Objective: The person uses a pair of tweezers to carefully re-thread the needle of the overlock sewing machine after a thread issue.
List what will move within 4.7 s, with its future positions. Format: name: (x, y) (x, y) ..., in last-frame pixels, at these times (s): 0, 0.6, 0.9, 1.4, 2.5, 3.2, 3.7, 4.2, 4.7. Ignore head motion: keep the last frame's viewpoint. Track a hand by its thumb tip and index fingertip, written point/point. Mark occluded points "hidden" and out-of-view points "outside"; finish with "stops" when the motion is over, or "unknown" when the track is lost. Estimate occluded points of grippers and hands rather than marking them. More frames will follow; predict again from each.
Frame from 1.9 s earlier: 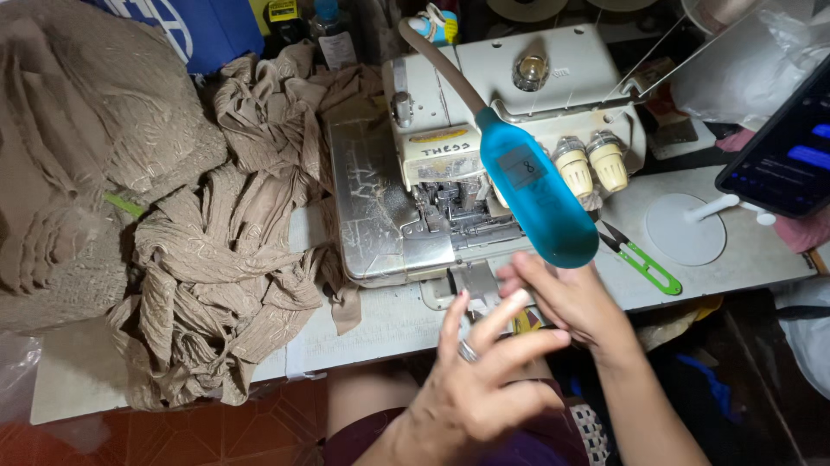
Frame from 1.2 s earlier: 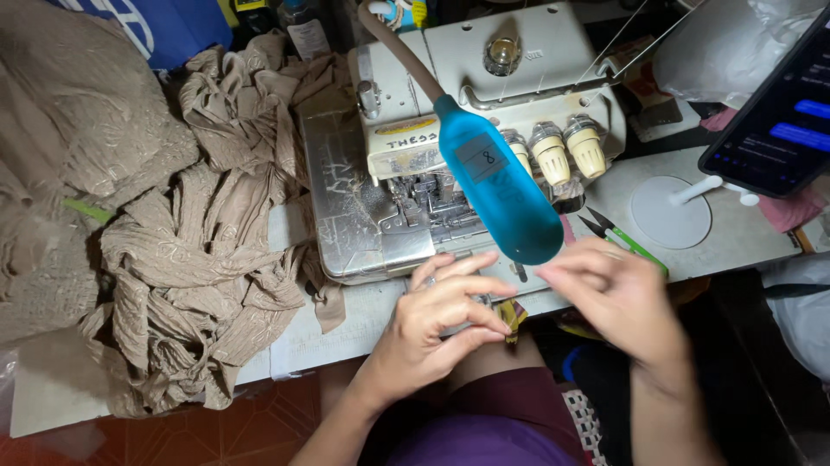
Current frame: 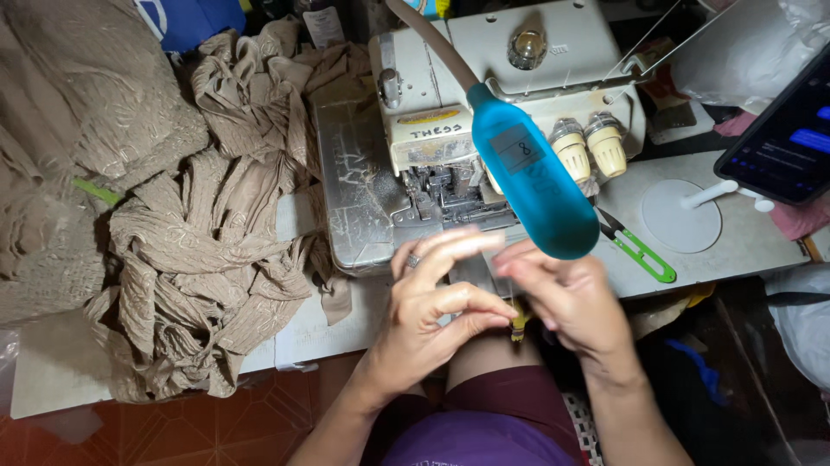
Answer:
metal tweezers: hidden (554, 264) (551, 282) (571, 288) (581, 287) (678, 114) (668, 93) (640, 322) (576, 288)
thin sewing thread: (507, 291) (503, 289) (500, 287) (497, 285) (506, 300) (499, 315) (505, 311) (496, 262) (496, 260)
left hand: (507, 318)/(513, 311) (497, 288)/(503, 260) (486, 283)/(502, 256) (495, 286)/(490, 285) (495, 297)/(491, 306) (497, 315)/(493, 316) (496, 305)/(501, 311) (484, 259)/(489, 259) (492, 266)/(496, 264)
right hand: (513, 266)/(499, 284) (530, 247)/(496, 303) (506, 281)/(497, 306) (504, 290)/(506, 281) (514, 306)/(515, 294) (640, 118)/(649, 117) (648, 87)/(639, 80) (647, 323)/(625, 311) (558, 285)/(574, 276)

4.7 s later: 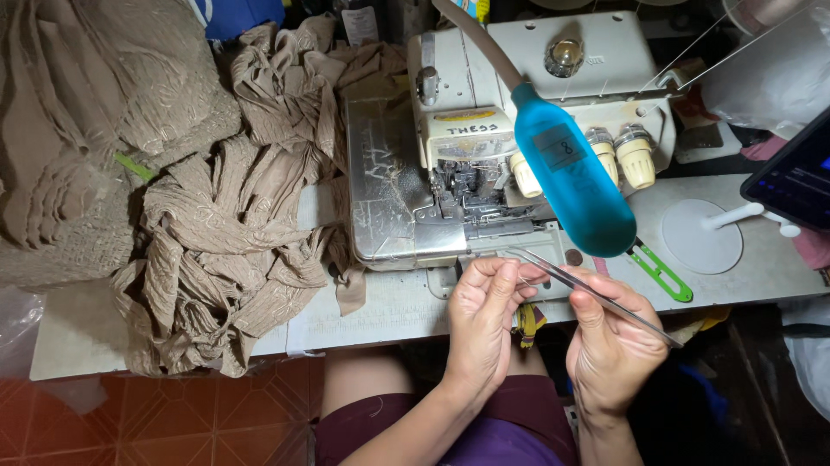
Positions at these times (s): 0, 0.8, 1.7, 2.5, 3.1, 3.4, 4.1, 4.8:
metal tweezers: (594, 295) (597, 299) (576, 275) (553, 246) (546, 243) stops
left hand: (511, 268)/(515, 266) (516, 269)/(519, 267) (409, 314)/(413, 309) (550, 317)/(533, 257) (548, 315)/(538, 265) stops
right hand: (576, 291)/(592, 283) (576, 294)/(596, 286) (551, 280)/(555, 272) (539, 249)/(536, 245) (547, 249)/(542, 244) (543, 246)/(535, 241) (526, 248)/(522, 236) (526, 242)/(525, 237)

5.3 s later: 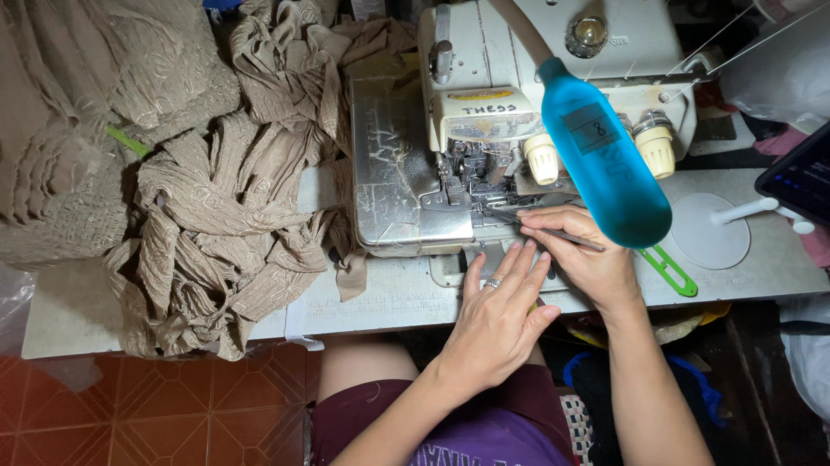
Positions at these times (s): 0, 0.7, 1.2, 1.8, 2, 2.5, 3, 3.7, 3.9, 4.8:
metal tweezers: (545, 229) (545, 228) (550, 224) (551, 221) (554, 223) (556, 227) (556, 231) (549, 231) (550, 236) (511, 248)
left hand: (554, 309)/(547, 260) (555, 310)/(547, 261) (555, 310)/(547, 261) (555, 310)/(547, 261) (556, 311)/(548, 259) (555, 310)/(547, 261) (556, 311)/(547, 260) (555, 311)/(548, 259) (556, 312)/(548, 260) (545, 309)/(539, 277)
right hand: (530, 229)/(526, 225) (526, 229)/(525, 222) (532, 224)/(527, 216) (532, 222)/(535, 212) (532, 221)/(533, 214) (535, 222)/(537, 221) (533, 228)/(537, 221) (528, 226)/(527, 224) (532, 229)/(529, 230) (514, 238)/(498, 238)

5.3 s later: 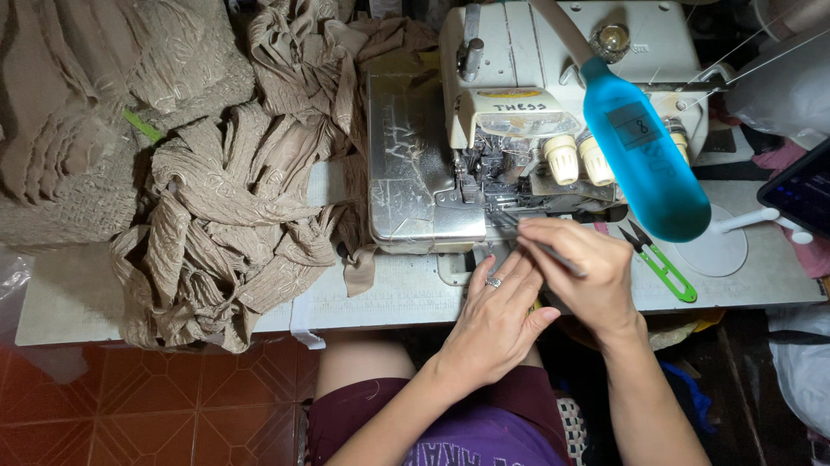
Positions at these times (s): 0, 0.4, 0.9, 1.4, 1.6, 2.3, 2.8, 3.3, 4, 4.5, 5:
metal tweezers: (539, 245) (546, 239) (538, 242) (566, 239) (577, 228) (587, 267) (568, 270) (574, 263) (535, 233) (528, 223) (544, 248)
thin sewing thread: hidden hidden hidden hidden hidden (518, 266) (503, 257) hidden hidden hidden hidden
left hand: (556, 312)/(547, 260) (554, 312)/(547, 267) (554, 312)/(546, 267) (547, 310)/(548, 266) (502, 276)/(500, 243) (514, 273)/(523, 278) (514, 258)/(517, 274) (518, 267)/(510, 247) (469, 273)/(479, 260) stops
right hand: (523, 240)/(522, 234) (525, 237)/(526, 230) (522, 239)/(519, 231) (535, 229)/(535, 229) (567, 230)/(574, 225) (580, 272)/(586, 261) (562, 275)/(569, 260) (560, 260)/(568, 252) (535, 228)/(541, 234) (533, 219)/(543, 219) (514, 230)/(524, 229)

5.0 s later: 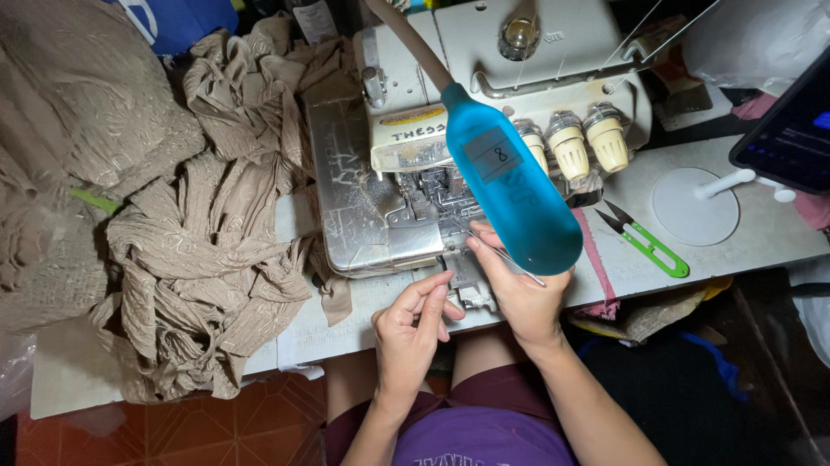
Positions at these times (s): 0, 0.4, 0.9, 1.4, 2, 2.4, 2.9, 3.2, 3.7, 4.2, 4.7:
metal tweezers: (503, 255) (500, 247) (535, 274) (692, 168) (683, 129) (678, 106) (678, 89) (634, 138) (532, 254) (490, 241) (504, 245)
left hand: (442, 291)/(452, 274) (441, 290)/(444, 266) (456, 273)/(464, 269) (487, 312)/(489, 309) (476, 304)/(482, 299) (469, 298)/(477, 293) (481, 304)/(485, 300) (476, 304)/(479, 299) (466, 301)/(468, 296) stops
right hand: (471, 241)/(479, 239) (493, 253)/(507, 244) (541, 281)/(555, 274) (674, 158)/(668, 133) (631, 80)/(634, 75) (646, 149)/(634, 115) (639, 108)/(635, 109) (695, 146)/(676, 123) (488, 241)/(493, 239) (467, 228)/(460, 225) (470, 235)/(472, 235)

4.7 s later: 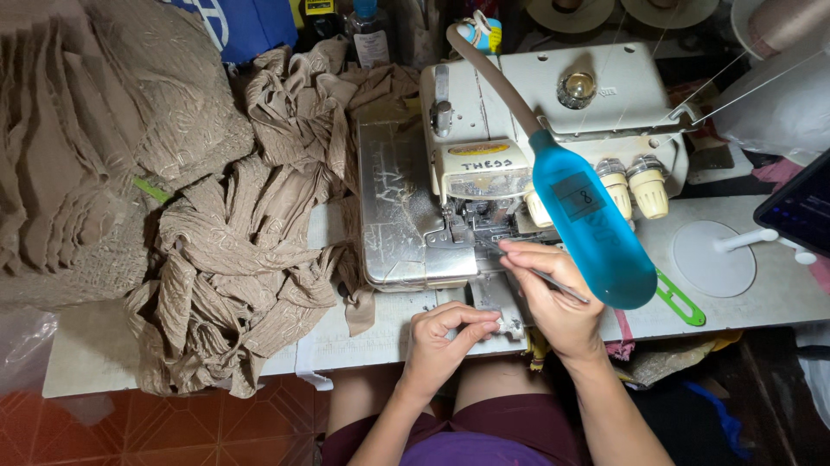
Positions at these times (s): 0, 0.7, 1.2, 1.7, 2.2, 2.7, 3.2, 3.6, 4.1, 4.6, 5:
metal tweezers: (539, 274) (519, 267) (517, 271) (510, 277) (497, 270) (499, 267) (567, 336) (589, 304) (592, 326) (591, 326) (571, 297)
thin sewing thread: hidden hidden hidden hidden hidden hidden (512, 320) (508, 328) (511, 301) (508, 298) hidden
left hand: (494, 322)/(495, 320) (495, 326)/(492, 323) (495, 326)/(493, 323) (491, 327)/(489, 325) (493, 329)/(490, 327) (492, 328)/(491, 326) (505, 331)/(508, 323) (499, 341)/(500, 332) (515, 307)/(522, 305) (513, 303)/(518, 311) (500, 327)/(477, 282)
right hand: (506, 261)/(510, 261) (496, 248)/(498, 248) (497, 251)/(498, 251) (491, 256)/(491, 257) (485, 252)/(479, 247) (486, 250)/(480, 247) (529, 328)/(531, 320) (547, 289)/(554, 289) (585, 332)/(598, 319) (577, 328)/(590, 319) (549, 288)/(564, 291)

